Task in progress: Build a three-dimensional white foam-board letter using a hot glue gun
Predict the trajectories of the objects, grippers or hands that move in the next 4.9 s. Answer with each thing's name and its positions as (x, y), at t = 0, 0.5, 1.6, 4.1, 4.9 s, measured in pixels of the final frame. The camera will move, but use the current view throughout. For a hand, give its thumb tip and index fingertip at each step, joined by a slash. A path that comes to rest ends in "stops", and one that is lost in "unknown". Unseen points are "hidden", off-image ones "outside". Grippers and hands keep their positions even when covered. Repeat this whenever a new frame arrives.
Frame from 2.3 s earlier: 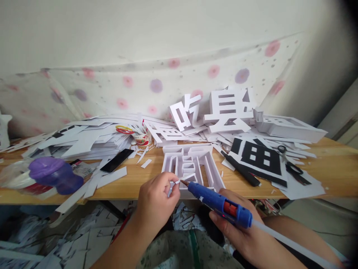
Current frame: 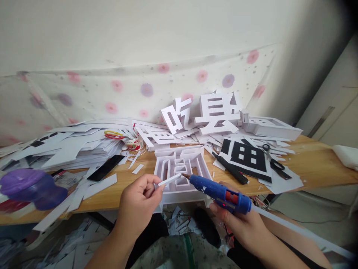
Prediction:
blue hot glue gun: (219, 194) (220, 192) (220, 193) (266, 167) (233, 149)
left hand: (162, 185)/(159, 188) (164, 183)/(160, 186) (163, 183)/(159, 182) (194, 158)/(194, 159) (184, 156)/(186, 156)
right hand: (211, 204)/(217, 211) (212, 206)/(207, 198) (213, 204)/(214, 203) (250, 175)/(255, 172) (230, 152)/(225, 157)

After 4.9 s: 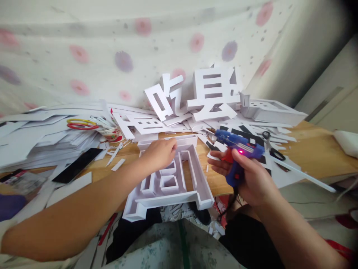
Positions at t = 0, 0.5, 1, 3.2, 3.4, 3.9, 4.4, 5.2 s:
blue hot glue gun: (237, 149) (206, 138) (208, 137) (308, 144) (324, 153) stops
left hand: (172, 151)/(174, 151) (170, 155)/(177, 154) (172, 162)/(178, 156) (176, 158)/(177, 158) (175, 158)/(177, 159) (173, 159)/(178, 159) (173, 160)/(181, 156) (173, 161)/(181, 156)
right hand: (230, 149)/(223, 155) (198, 135)/(199, 142) (197, 134)/(199, 140) (300, 135)/(300, 130) (221, 138)/(218, 135) (187, 151)/(186, 151) (187, 151)/(186, 153) (195, 151)/(188, 146)

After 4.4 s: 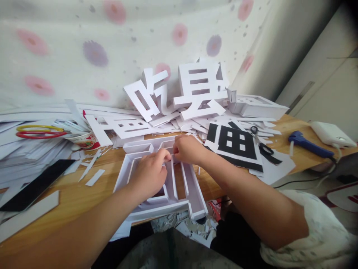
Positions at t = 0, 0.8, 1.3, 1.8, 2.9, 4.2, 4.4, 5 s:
left hand: (160, 167)/(169, 161) (160, 168)/(169, 161) (160, 168)/(169, 161) (164, 165)/(172, 154) (166, 164)/(173, 152) (166, 160)/(174, 154) stops
right hand: (176, 154)/(175, 156) (185, 153)/(177, 149) (185, 155)/(178, 150) (183, 158)/(176, 149) stops

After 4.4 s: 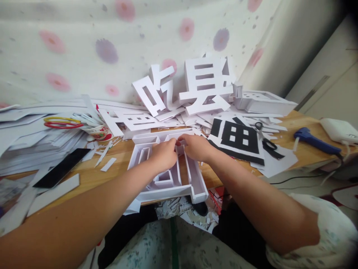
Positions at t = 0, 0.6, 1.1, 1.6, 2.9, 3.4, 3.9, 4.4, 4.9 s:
left hand: (172, 150)/(179, 146) (171, 150)/(178, 146) (171, 151)/(178, 146) (171, 152)/(178, 147) (171, 149)/(176, 143) (173, 149)/(178, 146) (178, 145)/(179, 152) (186, 145)/(182, 141) (186, 148)/(181, 142)
right hand: (186, 148)/(179, 142) (186, 147)/(178, 142) (186, 148)/(179, 143) (183, 146)/(182, 147) (180, 148)/(182, 144) (197, 141)/(189, 143) (192, 149)/(187, 154) (190, 152)/(184, 157) (194, 145)/(191, 146)

